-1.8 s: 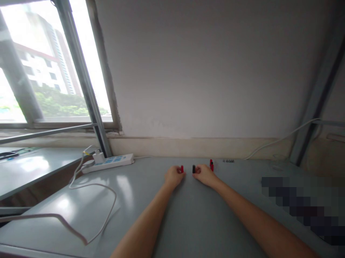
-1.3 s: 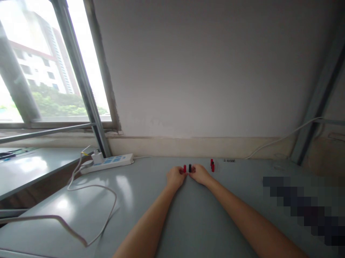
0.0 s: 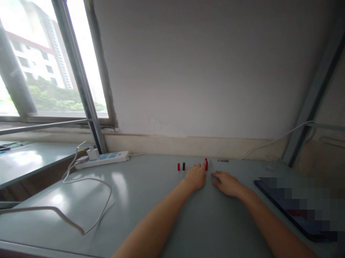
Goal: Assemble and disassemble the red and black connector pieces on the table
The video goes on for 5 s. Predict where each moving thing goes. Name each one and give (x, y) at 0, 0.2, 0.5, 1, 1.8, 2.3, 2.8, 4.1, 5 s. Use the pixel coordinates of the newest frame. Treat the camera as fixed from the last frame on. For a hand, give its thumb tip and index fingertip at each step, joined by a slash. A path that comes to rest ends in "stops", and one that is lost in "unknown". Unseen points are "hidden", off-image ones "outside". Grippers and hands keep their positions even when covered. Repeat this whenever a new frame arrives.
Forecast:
red connector piece: (206, 167) (206, 167) (203, 169) (197, 172) (194, 172) (199, 174) (196, 175) (189, 167) (189, 166)
left hand: (204, 174)/(205, 161) (206, 173)/(207, 163) (203, 169)/(204, 169) (193, 173)/(194, 172) (191, 173)/(191, 173) (196, 174)/(195, 174) (194, 172)/(193, 171) (182, 165)/(184, 167) (207, 178)/(207, 166)
right hand: (214, 181)/(211, 174) (212, 180)/(210, 172) (210, 179)/(209, 172) (209, 176)/(207, 170) (208, 167)/(208, 168) (203, 170)/(204, 171) (199, 179)/(199, 177) (188, 170)/(188, 171) (215, 173)/(212, 173)

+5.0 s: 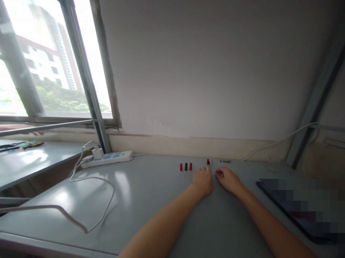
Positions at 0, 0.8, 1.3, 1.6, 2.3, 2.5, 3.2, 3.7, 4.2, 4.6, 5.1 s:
black connector piece: (209, 163) (205, 172) (203, 178) (202, 179) (199, 174) (199, 173) (202, 175) (201, 176) (200, 168) (197, 167) (196, 166)
left hand: (210, 179)/(209, 166) (207, 170)/(208, 169) (200, 179)/(201, 177) (197, 179)/(198, 178) (196, 173)/(196, 174) (196, 173)/(196, 174) (200, 173)/(198, 176) (199, 171)/(198, 172) (188, 166)/(191, 169) (189, 167)/(191, 170) (203, 181)/(204, 186)
right hand: (217, 174)/(214, 174) (212, 176)/(210, 170) (211, 174)/(209, 169) (209, 178)/(206, 175) (212, 166)/(213, 168) (212, 165)/(212, 168) (203, 170)/(206, 173) (203, 180)/(202, 178) (200, 174)/(200, 174) (197, 172)/(197, 172) (213, 169)/(212, 170)

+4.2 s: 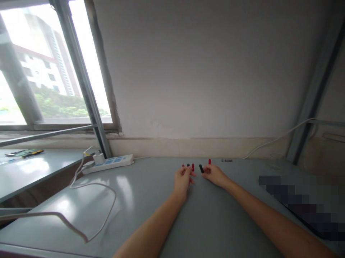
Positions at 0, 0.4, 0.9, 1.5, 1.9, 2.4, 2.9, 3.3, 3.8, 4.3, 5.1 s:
red connector piece: (210, 162) (210, 162) (210, 162) (210, 162) (209, 166) (207, 180) (203, 174) (204, 174) (205, 176) (205, 168) (204, 167)
left hand: (190, 167)/(193, 169) (190, 168)/(193, 171) (205, 182)/(207, 186) (206, 182)/(208, 187) (206, 182)/(207, 186) (205, 183)/(209, 178) (198, 174)/(200, 173) (199, 174)/(200, 173) (202, 177)/(203, 175) (198, 175)/(200, 178) (200, 179)/(201, 182)
right hand: (203, 175)/(202, 174) (199, 172)/(199, 172) (214, 169)/(214, 170) (209, 165)/(211, 165) (209, 169)/(209, 169) (209, 185)/(209, 188) (212, 177)/(208, 178) (213, 176)/(209, 177) (208, 177)/(205, 175) (206, 173)/(205, 173) (207, 175)/(208, 176)

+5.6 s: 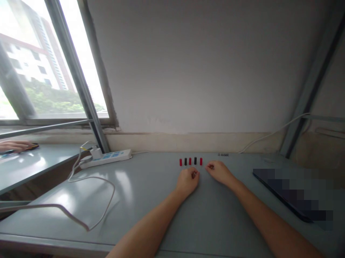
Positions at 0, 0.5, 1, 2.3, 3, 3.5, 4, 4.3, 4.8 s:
red connector piece: (201, 161) (201, 161) (201, 161) (206, 155) (201, 164) (195, 163) (192, 165) (195, 167) (200, 170)
left hand: (197, 173)/(199, 176) (197, 173)/(198, 176) (197, 173)/(199, 176) (196, 171)/(198, 175) (196, 164)/(197, 170) (189, 162)/(192, 166) (187, 161)/(190, 165) (191, 163)/(193, 166) (198, 171)/(200, 170)
right hand: (207, 167)/(205, 170) (207, 167)/(206, 171) (206, 169)/(205, 171) (208, 160)/(205, 159) (203, 159)/(205, 162) (203, 160)/(202, 161) (200, 171)/(202, 172) (201, 168)/(202, 170) (199, 173)/(200, 175)

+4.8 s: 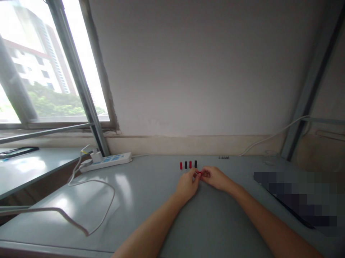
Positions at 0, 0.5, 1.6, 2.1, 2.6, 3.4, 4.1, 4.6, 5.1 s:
black connector piece: (196, 164) (196, 164) (196, 164) (196, 164) (195, 164) (200, 174) (203, 174) (200, 173) (198, 173)
red connector piece: (201, 173) (210, 160) stops
left hand: (199, 174)/(200, 174) (199, 177)/(201, 179) (200, 178)/(203, 181) (200, 177)/(201, 180) (195, 175)/(198, 176) (197, 175)/(199, 174) (198, 172)/(198, 175) (195, 168)/(195, 175) (196, 168)/(195, 171)
right hand: (200, 176)/(201, 178) (209, 162)/(210, 163) (211, 162)/(208, 163) (211, 166)/(210, 166) (195, 170)/(196, 168) (202, 178)/(199, 176) (206, 176)/(207, 176) (205, 176)/(205, 173) (203, 173)/(201, 176)

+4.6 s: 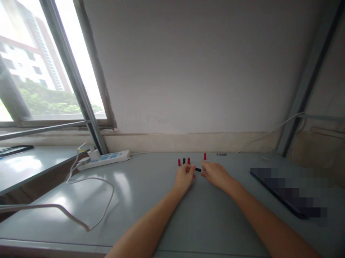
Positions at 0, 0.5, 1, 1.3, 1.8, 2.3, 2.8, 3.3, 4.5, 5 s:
black connector piece: (198, 170) (196, 169) (200, 171) (199, 171) (208, 161) (207, 160) stops
left hand: (193, 165)/(193, 171) (194, 165)/(193, 168) (198, 168)/(198, 172) (196, 169)/(197, 171) (199, 179)/(200, 182) (201, 181)/(202, 182) (201, 181)/(202, 182) (201, 181)/(202, 182) (188, 164)/(190, 158) (191, 161)/(194, 162)
right hand: (203, 173)/(203, 170) (201, 170)/(199, 172) (197, 174)/(198, 177) (199, 173)/(201, 176) (208, 164)/(209, 166) (208, 162)/(208, 164) (206, 162)/(207, 163) (211, 161)/(209, 162) (208, 167)/(210, 173) (205, 164)/(204, 170)

